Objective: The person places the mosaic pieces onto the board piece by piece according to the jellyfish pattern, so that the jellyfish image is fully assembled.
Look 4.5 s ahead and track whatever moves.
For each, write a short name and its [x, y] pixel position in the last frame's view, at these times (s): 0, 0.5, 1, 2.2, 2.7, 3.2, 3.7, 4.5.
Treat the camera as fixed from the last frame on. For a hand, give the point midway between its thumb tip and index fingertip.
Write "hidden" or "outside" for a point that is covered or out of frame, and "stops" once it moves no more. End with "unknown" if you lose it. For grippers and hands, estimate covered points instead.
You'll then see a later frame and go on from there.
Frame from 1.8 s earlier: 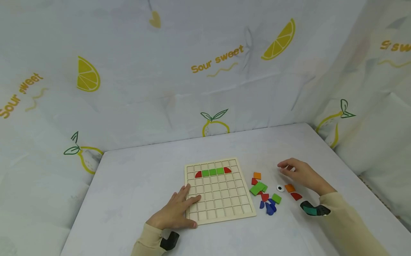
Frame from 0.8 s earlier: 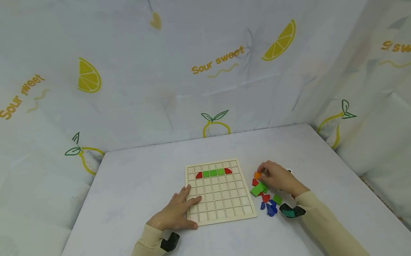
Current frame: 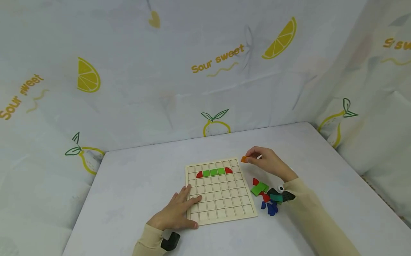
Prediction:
orange square tile: [245, 159] [232, 165] [231, 175] stops
red quarter-circle tile: [256, 181] [256, 181] [256, 181] [256, 181] [256, 181] [254, 180] [250, 176] [246, 173]
right hand: [251, 160] [238, 165] [236, 173] [239, 171] [254, 177] [256, 177] [256, 177] [252, 176]

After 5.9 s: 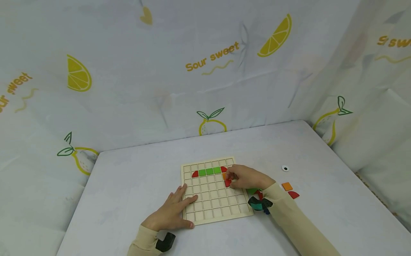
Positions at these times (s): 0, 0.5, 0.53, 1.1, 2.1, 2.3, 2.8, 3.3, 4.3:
round white eye tile: [285, 169] [285, 169] [285, 169] hidden [285, 168] [285, 167] [278, 164] [262, 155] [234, 160]
right hand: [233, 184] [232, 183] [233, 183] [251, 161] [290, 167] [289, 169] [281, 164] [267, 155] [240, 159]

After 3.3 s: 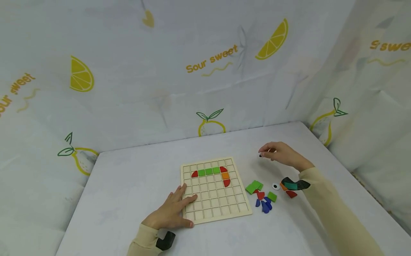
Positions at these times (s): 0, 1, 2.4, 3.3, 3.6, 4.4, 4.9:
round white eye tile: [261, 155] [233, 160] [218, 177] stops
right hand: [265, 155] [239, 159] [222, 175] [222, 173] [227, 168] [263, 170] [278, 185]

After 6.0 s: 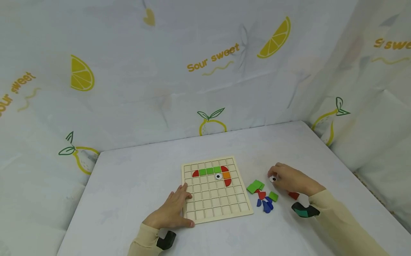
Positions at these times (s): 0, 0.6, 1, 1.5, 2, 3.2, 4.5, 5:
round white eye tile: [274, 178] [245, 167] [228, 165] [211, 167] [204, 173] [203, 178] stops
right hand: [276, 182] [247, 170] [231, 167] [214, 169] [206, 175] [205, 181] [224, 166] [243, 169]

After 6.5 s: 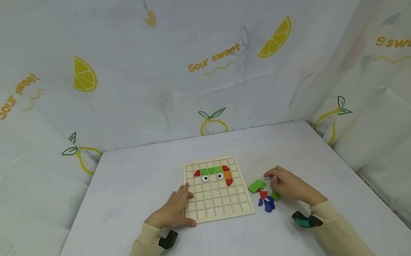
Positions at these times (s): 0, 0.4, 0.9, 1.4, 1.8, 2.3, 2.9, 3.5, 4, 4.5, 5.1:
orange square tile: [290, 186] [290, 186] [290, 187] [272, 173] [247, 162] [226, 161] [209, 165] [197, 174] [197, 179] stops
right hand: [273, 182] [291, 180] [293, 189] [275, 175] [252, 165] [230, 164] [213, 168] [200, 176] [200, 180] stops

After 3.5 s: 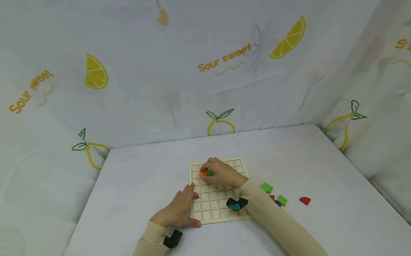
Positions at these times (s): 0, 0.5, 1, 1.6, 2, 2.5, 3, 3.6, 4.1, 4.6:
red quarter-circle tile: [305, 201] [305, 201] [305, 201] [305, 201] [305, 201] [305, 201] [305, 201] [305, 201] [305, 200] [287, 188]
right hand: [206, 177] [206, 181] [206, 182] [206, 181] [222, 179] [250, 181] [282, 183] [303, 196] [310, 204] [291, 191]

